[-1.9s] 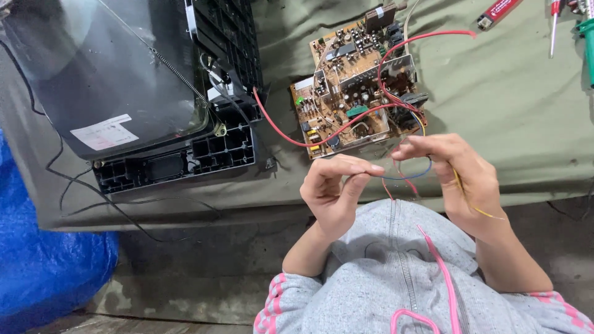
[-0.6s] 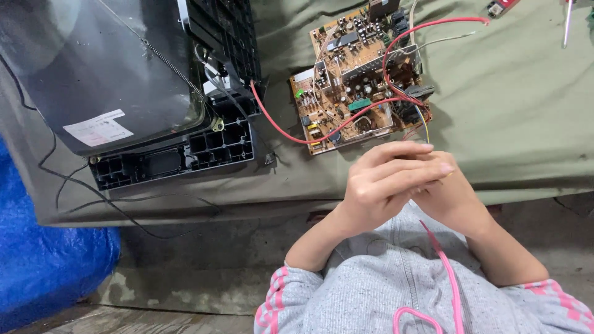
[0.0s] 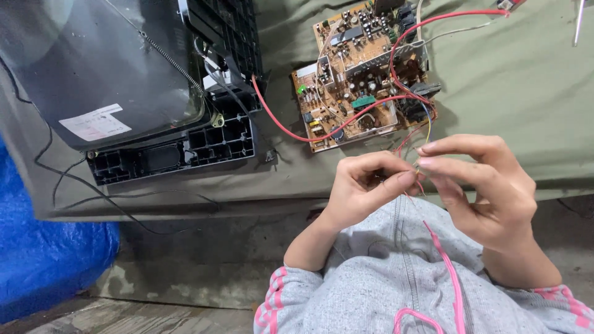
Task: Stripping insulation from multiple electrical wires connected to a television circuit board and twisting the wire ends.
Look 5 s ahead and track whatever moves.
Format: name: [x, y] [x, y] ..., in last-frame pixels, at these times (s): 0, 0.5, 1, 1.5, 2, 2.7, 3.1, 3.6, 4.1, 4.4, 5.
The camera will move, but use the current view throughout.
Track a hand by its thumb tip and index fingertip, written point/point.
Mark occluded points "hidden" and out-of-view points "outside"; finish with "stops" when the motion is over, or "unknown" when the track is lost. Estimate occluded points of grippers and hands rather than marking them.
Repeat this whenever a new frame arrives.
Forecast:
bunch of thin coloured wires: [416, 153] [412, 156] [416, 157] [408, 152] [405, 152] stops
left hand: [412, 178]/[414, 179] [408, 183]/[409, 187] [403, 172]/[409, 150] [411, 179]/[420, 167] [410, 184]/[423, 172] [396, 167]/[422, 156] [393, 164]/[417, 156] [393, 167]/[417, 164] [401, 171]/[418, 165] [402, 171]/[416, 165] [411, 176]/[419, 170]
right hand: [439, 171]/[428, 163] [432, 171]/[422, 167] [443, 145]/[445, 150] [436, 175]/[427, 167] [440, 163]/[425, 159] [436, 159]/[441, 162] [449, 153]/[445, 156] [426, 165]/[428, 159] [425, 164]/[426, 163] [423, 165]/[425, 164] [428, 171]/[429, 168]

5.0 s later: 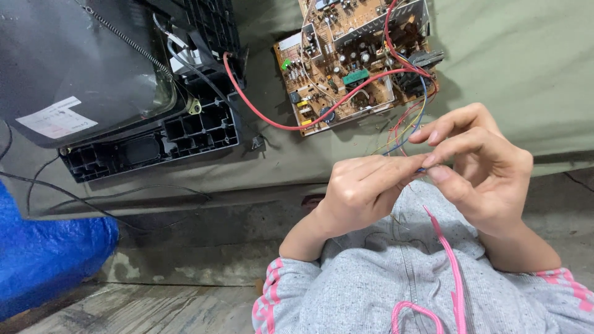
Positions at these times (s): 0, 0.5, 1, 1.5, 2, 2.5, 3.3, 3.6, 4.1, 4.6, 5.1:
brown TV circuit board: [352, 52] [352, 52] [352, 52] [352, 52] [352, 52] [335, 63] [362, 43] [373, 36] outside outside outside
bunch of thin coloured wires: [403, 135] [405, 135] [407, 137] [403, 141] [402, 132] [404, 157] stops
white ribbon cable: [302, 50] [302, 50] [302, 50] [302, 50] [302, 50] [302, 50] [302, 50] [302, 50] [302, 50] outside outside
left hand: [411, 171]/[421, 165] [410, 170]/[423, 162] [417, 170]/[430, 165] [412, 180]/[425, 187] [412, 172]/[418, 167] outside/[395, 299] [305, 133]/[274, 111] [294, 131]/[277, 106] [329, 91]/[321, 75] [297, 19]/[310, 25] outside
right hand: [431, 166]/[432, 162] [440, 163]/[435, 159] [442, 144]/[434, 134] [416, 168]/[422, 163] [432, 157]/[426, 160] [376, 113]/[383, 64] [393, 123]/[409, 85] [402, 143]/[417, 131] [460, 120]/[465, 121] [459, 61]/[463, 46] [435, 48]/[440, 5]

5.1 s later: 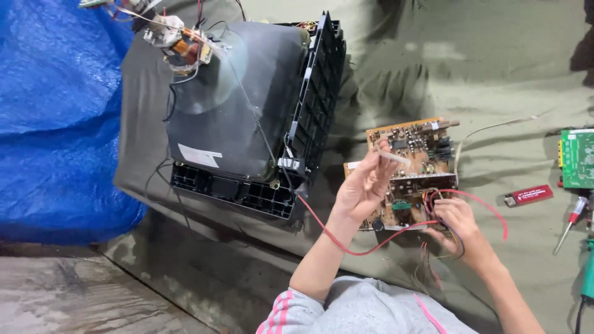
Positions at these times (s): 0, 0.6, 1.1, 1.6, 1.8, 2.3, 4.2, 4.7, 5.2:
white ribbon cable: [388, 156] [390, 165] [388, 169] [382, 168] [382, 170] [385, 175] [383, 171] [386, 168] [383, 156]
left hand: [376, 156]/[383, 141] [398, 168]/[390, 165] [384, 166]/[385, 159] [396, 172]/[394, 170] [395, 172]/[392, 171] [392, 177]/[389, 179] [388, 174]/[387, 176] [397, 169]/[409, 173] [396, 185]/[401, 159]
right hand: [425, 232]/[433, 214] [412, 160]/[413, 160] [408, 171]/[410, 176] [409, 170]/[408, 171] [404, 175]/[406, 177] [402, 184]/[399, 188] unknown

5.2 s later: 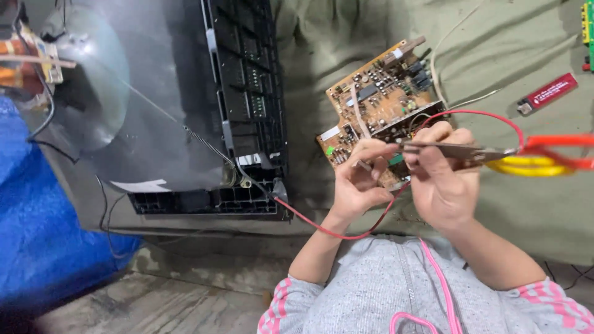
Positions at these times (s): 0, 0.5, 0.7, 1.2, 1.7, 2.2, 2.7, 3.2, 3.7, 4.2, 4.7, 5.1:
scissors with red and yellow handles: [492, 155] [428, 155] [408, 156] [411, 162] [423, 157] [431, 166] [440, 173] [416, 197] [425, 197] [422, 205] stops
left hand: [395, 194]/[391, 148] [374, 144]/[366, 150] [362, 136]/[357, 153] [366, 150]/[377, 129] [374, 166]/[381, 155] [377, 173]/[385, 165] [360, 157]/[390, 140] [394, 163]/[400, 156] [390, 194]/[402, 181] [402, 185]/[403, 187] [406, 190]/[402, 181] [405, 186]/[407, 179]
right hand: [423, 152]/[439, 159] [377, 176]/[381, 160] [402, 217]/[390, 202] [423, 177]/[428, 170] [430, 174]/[446, 177] [450, 170]/[476, 145] [426, 178]/[432, 141] [392, 213]/[411, 148] [401, 207]/[418, 155] [401, 214]/[438, 209] [400, 214]/[414, 172] [401, 213]/[416, 170]

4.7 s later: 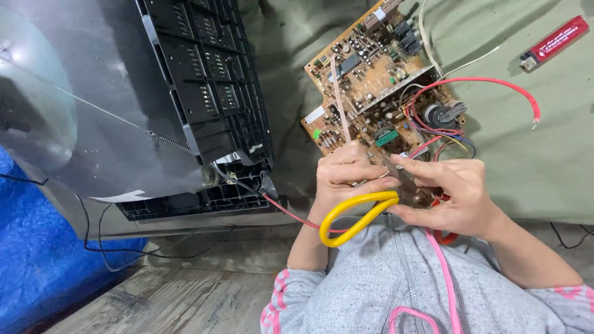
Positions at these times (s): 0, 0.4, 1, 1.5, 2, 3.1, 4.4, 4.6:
white ribbon cable: [343, 116] [345, 116] [352, 113] [354, 115] [359, 116] stops
scissors with red and yellow handles: [415, 197] [416, 194] [417, 184] [414, 186] [409, 189] stops
left hand: [393, 184]/[389, 175] [392, 181]/[394, 172] [389, 157]/[390, 149] [388, 162]/[392, 147] [391, 171]/[384, 162] [389, 168]/[383, 160] [390, 168]/[381, 159] [387, 167]/[376, 164]
right hand: [390, 209]/[402, 161] [392, 207]/[405, 157] [391, 196]/[407, 143] [389, 193]/[408, 137] [385, 194]/[395, 149] [385, 197]/[396, 148] [386, 198]/[393, 148] [383, 197]/[390, 154]

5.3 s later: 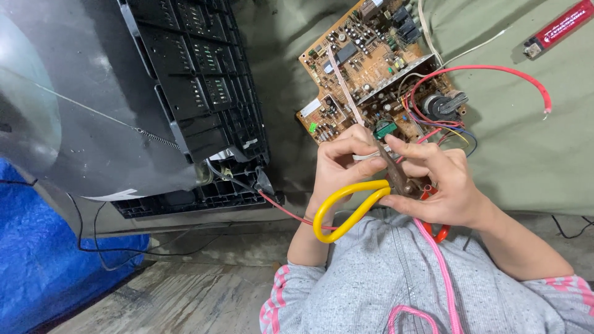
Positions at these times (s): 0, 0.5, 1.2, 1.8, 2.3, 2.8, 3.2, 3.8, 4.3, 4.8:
white ribbon cable: [355, 109] [355, 110] [355, 110] [354, 114] [351, 116] [349, 115] [346, 116] [342, 118] [345, 116] [346, 115]
scissors with red and yellow handles: [406, 186] [402, 190] [402, 186] [402, 189] [402, 192] [398, 191] [403, 185] [398, 190] [393, 191] [393, 190]
left hand: [386, 163]/[378, 153] [381, 167]/[370, 163] [382, 160]/[373, 154] [380, 164]/[368, 168] [380, 162]/[376, 149] [380, 165]/[369, 166] [370, 152]/[371, 147] [375, 160]/[376, 140] [377, 169]/[369, 157] [375, 165]/[373, 150]
right hand: [384, 194]/[390, 141] [378, 197]/[384, 150] [380, 195]/[385, 144] [378, 192]/[380, 153] [379, 199]/[385, 140] [375, 198]/[378, 149] [380, 194]/[385, 142] [375, 196]/[387, 130] [371, 198]/[377, 143] [372, 197]/[378, 139]

